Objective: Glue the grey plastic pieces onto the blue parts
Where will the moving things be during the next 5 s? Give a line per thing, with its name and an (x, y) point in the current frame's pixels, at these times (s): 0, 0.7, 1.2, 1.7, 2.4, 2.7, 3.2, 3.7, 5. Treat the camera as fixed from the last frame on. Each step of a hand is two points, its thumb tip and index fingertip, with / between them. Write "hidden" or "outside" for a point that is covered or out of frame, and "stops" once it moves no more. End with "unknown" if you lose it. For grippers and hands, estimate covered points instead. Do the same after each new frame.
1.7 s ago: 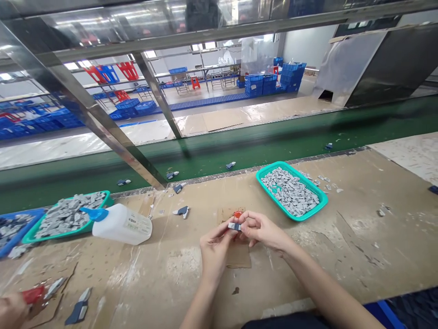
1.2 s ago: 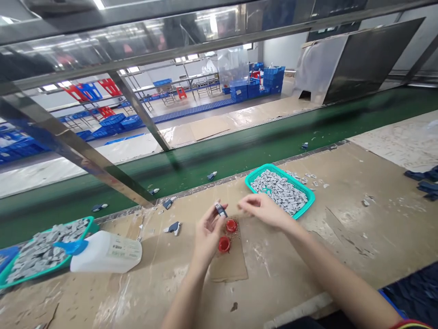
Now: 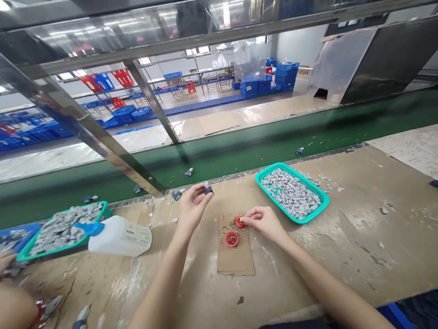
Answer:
blue plastic part with grey tip: (207, 189) (207, 237) (229, 237) (237, 231) (218, 167) (208, 169) stops
blue plastic part with grey tip: (300, 151) (300, 151) (300, 151) (300, 151) (300, 151) (300, 151) (250, 158) (179, 247) (224, 239)
small grey plastic piece: (240, 219) (240, 221) (240, 233) (243, 232) hidden hidden hidden hidden hidden
small grey plastic piece: hidden hidden hidden hidden hidden (275, 181) (271, 195) (240, 220) (236, 236)
left hand: (211, 194)/(207, 186) (213, 242)/(204, 239) (238, 241)/(227, 234) (243, 241)/(236, 227) (220, 172)/(219, 166) (238, 160)/(234, 153) (244, 164)/(242, 160) (192, 246)/(182, 242) (235, 242)/(228, 234)
right hand: (242, 219)/(245, 220) (240, 221)/(245, 223) (241, 233)/(245, 235) (241, 234)/(243, 233) (268, 182)/(270, 183) (277, 179)/(274, 182) (273, 195)/(271, 197) (239, 219)/(244, 222) (236, 235)/(243, 238)

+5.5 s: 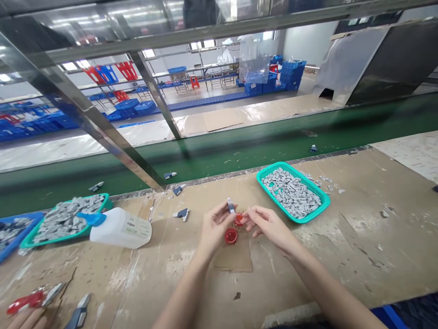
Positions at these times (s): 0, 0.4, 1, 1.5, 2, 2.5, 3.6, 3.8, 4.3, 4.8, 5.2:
white glue bottle with blue nozzle: (120, 228) (120, 228) (115, 233) (174, 216) (197, 200) (201, 192) (179, 213) (134, 227) stops
blue plastic part with grey tip: (231, 207) (218, 167) (200, 174) stops
blue plastic part with grey tip: (313, 148) (313, 148) (313, 148) (313, 148) (313, 148) (313, 148) (313, 148) (313, 148) (313, 148) (313, 148) (228, 162)
small grey plastic piece: hidden hidden hidden (292, 195) (296, 194) (301, 193) (302, 196) (291, 202) (249, 219) (241, 215) (245, 213)
left hand: (234, 212)/(232, 200) (222, 164)/(220, 161) (140, 226)/(61, 247) (177, 222)/(176, 206) (197, 205)/(213, 196) (202, 199)/(218, 189) (185, 220)/(173, 206) (158, 227)/(135, 222) (152, 229)/(103, 233) (189, 189)/(182, 180) (228, 161)/(224, 159)
right hand: (248, 210)/(244, 220) (289, 202)/(289, 199) (291, 197)/(292, 200) (291, 196)/(295, 196) (297, 196)/(297, 194) (304, 193)/(301, 192) (304, 198)/(304, 195) (294, 206)/(295, 201) (251, 219)/(253, 221) (243, 215)/(245, 218) (246, 212)/(247, 217)

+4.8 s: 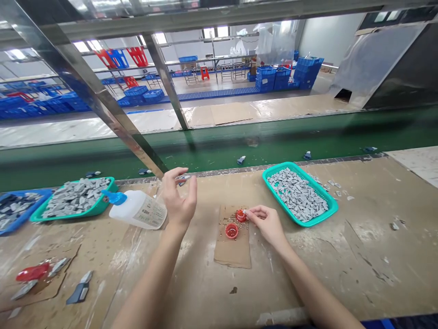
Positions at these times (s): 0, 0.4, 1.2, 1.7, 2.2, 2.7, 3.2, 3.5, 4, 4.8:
blue plastic part with grey tip: (241, 160) (234, 157) (229, 228) (241, 232) (231, 185) (231, 153) (216, 158) stops
blue plastic part with grey tip: (307, 155) (307, 155) (307, 155) (307, 155) (307, 155) (307, 155) (260, 153) (255, 165) (205, 232) (195, 241)
small grey plastic piece: (244, 211) (248, 209) (245, 227) (246, 233) hidden hidden hidden hidden hidden hidden
left hand: (194, 180)/(187, 170) (234, 156)/(230, 153) (228, 231)/(222, 223) (240, 235)/(239, 229) (229, 193)/(229, 179) (234, 159)/(231, 153) (257, 158)/(253, 154) (239, 171)/(238, 167) (203, 232)/(197, 222) (205, 239)/(197, 234)
right hand: (246, 211)/(247, 215) (249, 209)/(250, 213) (247, 229)/(248, 230) (245, 232)/(248, 226) (284, 188)/(280, 183) (278, 188)/(281, 187) (284, 188)/(282, 187) (284, 189)/(280, 188) unknown

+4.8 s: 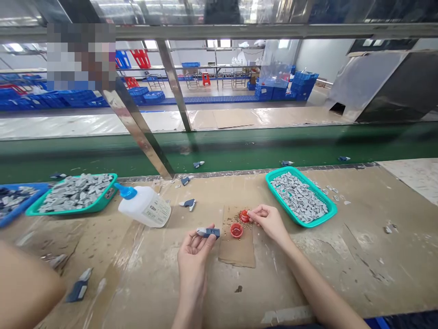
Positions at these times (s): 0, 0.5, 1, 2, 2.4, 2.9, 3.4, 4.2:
blue plastic part with grey tip: (209, 233) (234, 226) (236, 223) (243, 177) (240, 153) (191, 155) stops
blue plastic part with grey tip: (286, 163) (286, 163) (286, 163) (286, 163) (286, 163) (246, 166) (212, 218) (218, 226)
small grey plastic piece: (248, 213) (247, 221) (244, 227) hidden hidden hidden hidden hidden
left hand: (213, 234)/(205, 230) (237, 231)/(229, 224) (242, 234)/(234, 227) (233, 185)/(229, 178) (233, 157)/(230, 153) (250, 167)/(251, 164) (214, 219)/(207, 213) (221, 229)/(215, 224)
right hand: (247, 211)/(251, 216) (248, 220)/(251, 225) (243, 226)/(250, 228) (296, 184)/(292, 182) (281, 186)/(280, 186) (288, 189)/(283, 189) (289, 186)/(286, 186) (250, 212)/(250, 212)

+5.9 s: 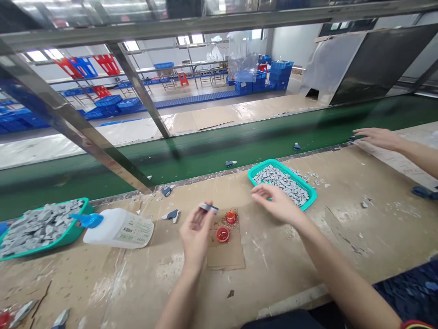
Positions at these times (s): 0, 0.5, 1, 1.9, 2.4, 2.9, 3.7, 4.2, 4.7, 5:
blue plastic part with grey tip: (209, 208) (210, 153) (137, 184) stops
blue plastic part with grey tip: (231, 164) (231, 164) (221, 160) (188, 234) (181, 246) (190, 248) (212, 249) (227, 238) (218, 206) (197, 178)
small grey plastic piece: hidden hidden hidden (256, 186) (233, 216) (234, 216) (232, 241) (235, 237) hidden hidden
left hand: (212, 213)/(208, 202) (204, 169)/(202, 155) (222, 164)/(220, 161) (191, 236)/(185, 233) (195, 243)/(188, 238) (209, 243)/(201, 237) (228, 246)/(222, 239) (233, 239)/(230, 232) (222, 213)/(217, 200) (203, 182)/(200, 177)
right hand: (255, 197)/(252, 195) (264, 185)/(261, 187) (262, 183)/(262, 183) (260, 186)/(260, 187) (233, 216)/(237, 218) (234, 216)/(237, 217) (229, 239)/(235, 237) (235, 236)/(235, 238) (255, 194)/(249, 200) (266, 179)/(261, 176)

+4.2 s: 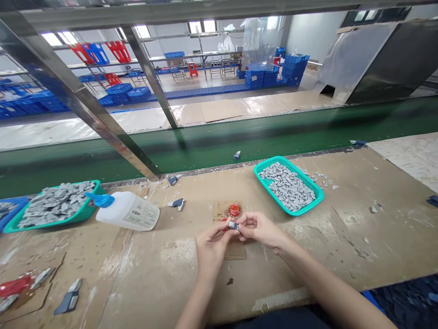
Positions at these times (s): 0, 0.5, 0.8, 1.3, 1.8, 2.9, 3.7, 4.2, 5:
blue plastic part with grey tip: (233, 226) (224, 196) (203, 169) (183, 165) (159, 161) (159, 161) (159, 161) (159, 161) hidden
blue plastic part with grey tip: (237, 154) (237, 154) (237, 154) (217, 148) (226, 156) (202, 220) (226, 222) (216, 208) (210, 156)
small grey plastic piece: hidden hidden hidden hidden (270, 175) (238, 206) (235, 224) hidden hidden
left hand: (236, 230)/(233, 223) (227, 204)/(223, 191) (209, 173)/(206, 168) (215, 152)/(212, 149) (219, 168)/(221, 163) (210, 226)/(199, 222) (232, 228)/(223, 223) (216, 213)/(212, 202) (208, 161)/(203, 147)
right hand: (239, 227)/(238, 228) (261, 187)/(254, 193) (272, 175)/(268, 171) (262, 175)/(259, 174) (272, 173)/(269, 175) (240, 206)/(241, 208) (233, 223)/(235, 215) (283, 185)/(280, 183) (286, 185)/(289, 188)

